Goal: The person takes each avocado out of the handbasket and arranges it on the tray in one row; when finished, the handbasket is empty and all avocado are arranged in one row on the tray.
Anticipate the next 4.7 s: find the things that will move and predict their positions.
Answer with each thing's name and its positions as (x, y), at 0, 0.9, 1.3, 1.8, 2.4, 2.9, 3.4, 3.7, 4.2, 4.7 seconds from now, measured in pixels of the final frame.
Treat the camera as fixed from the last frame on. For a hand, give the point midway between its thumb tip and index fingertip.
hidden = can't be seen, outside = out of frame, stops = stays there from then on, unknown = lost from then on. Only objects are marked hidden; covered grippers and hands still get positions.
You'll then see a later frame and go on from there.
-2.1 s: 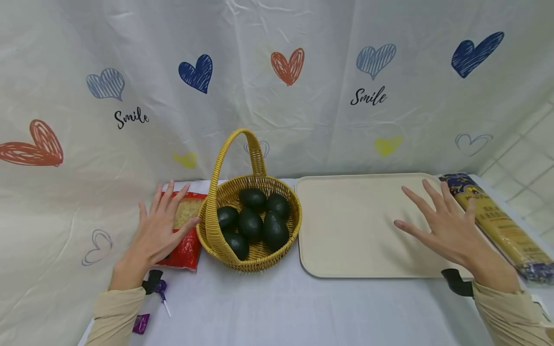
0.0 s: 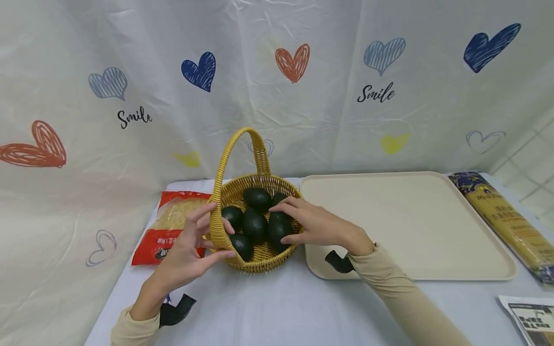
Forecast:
dark green avocado: (280, 233) (272, 237) (268, 239) (267, 234) (291, 207) (339, 206) (333, 218) (327, 217) (324, 216) (319, 220)
right hand: (283, 227) (275, 236) (267, 243) (266, 239) (291, 209) (340, 204) (334, 213) (328, 209) (330, 213) (320, 220)

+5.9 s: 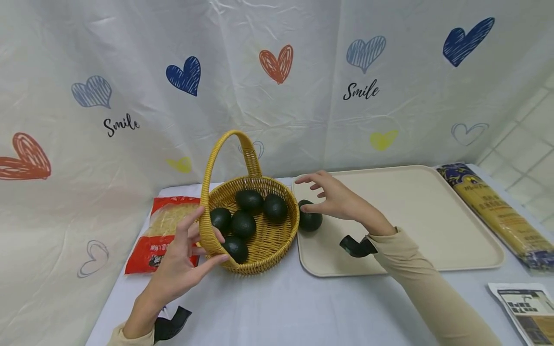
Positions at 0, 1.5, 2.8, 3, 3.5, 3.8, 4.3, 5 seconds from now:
dark green avocado: (274, 208) (267, 203) (263, 222) (262, 225) (260, 222) (260, 216) (287, 193) (353, 205)
right hand: (307, 197) (264, 208) (265, 223) (264, 227) (262, 225) (262, 218) (288, 191) (354, 201)

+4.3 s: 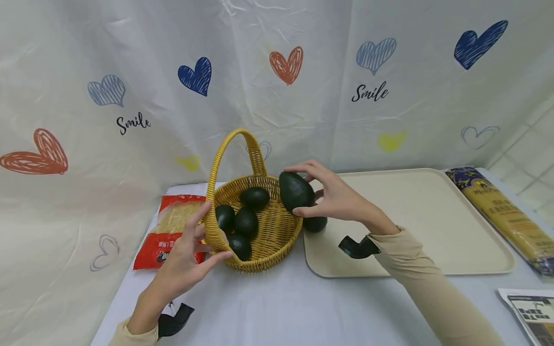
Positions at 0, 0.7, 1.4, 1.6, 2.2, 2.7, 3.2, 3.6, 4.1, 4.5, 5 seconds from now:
dark green avocado: (296, 193) (360, 207) (343, 214) stops
dark green avocado: (239, 247) (239, 247) (239, 247) (239, 247) (239, 247) (239, 247) (239, 247) (239, 247) (236, 243) (236, 243) (252, 240)
right hand: (297, 191) (361, 202) (344, 210) (345, 210) (344, 209) (346, 196) (288, 209) (247, 241) (233, 250) (234, 252) (256, 245)

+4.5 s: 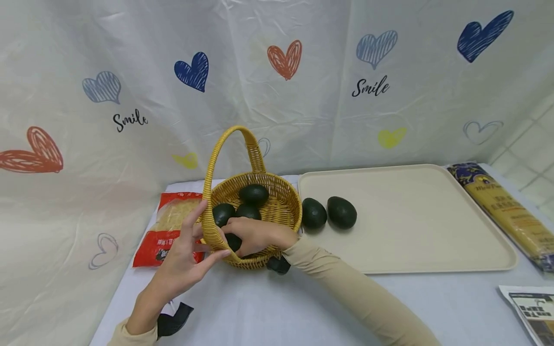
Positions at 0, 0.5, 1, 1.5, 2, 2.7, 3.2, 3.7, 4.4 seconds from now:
dark green avocado: (234, 241) (250, 238) (254, 241) (250, 243) (270, 213) (362, 192) (380, 209) (382, 216) (373, 215)
right hand: (232, 250) (254, 243) (258, 245) (250, 249) (270, 216) (363, 191) (383, 198) (382, 207) (376, 209)

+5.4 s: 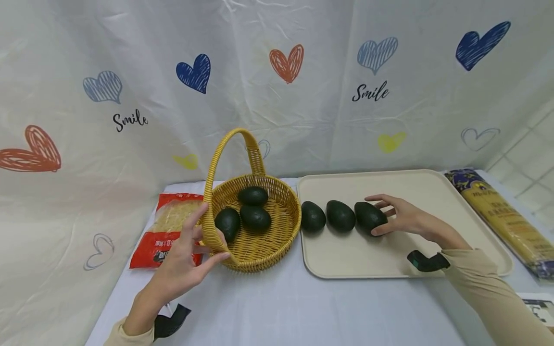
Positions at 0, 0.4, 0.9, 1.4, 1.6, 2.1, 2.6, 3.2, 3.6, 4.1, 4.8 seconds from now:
dark green avocado: (255, 218) (255, 218) (255, 218) (255, 218) (255, 218) (255, 218) (255, 218) (255, 218) (254, 220) (258, 228) (258, 230)
right hand: (376, 215) (376, 216) (375, 214) (373, 214) (374, 215) (376, 205) (303, 202) (263, 220) (256, 223) (258, 231) (257, 235)

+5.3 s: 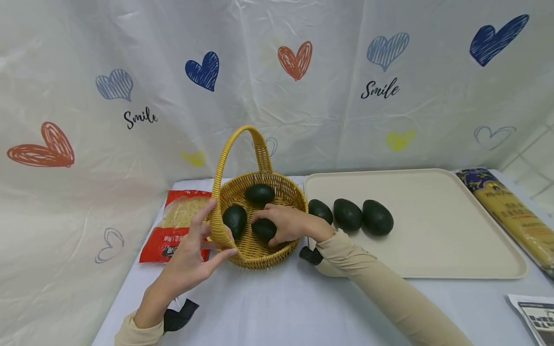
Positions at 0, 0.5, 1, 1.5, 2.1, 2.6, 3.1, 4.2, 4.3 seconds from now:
dark green avocado: (265, 229) (268, 220) (335, 209) (421, 204) (413, 217) (408, 219) stops
right hand: (267, 236) (269, 224) (334, 210) (423, 201) (415, 211) (412, 209) (418, 207) (270, 206) (265, 205)

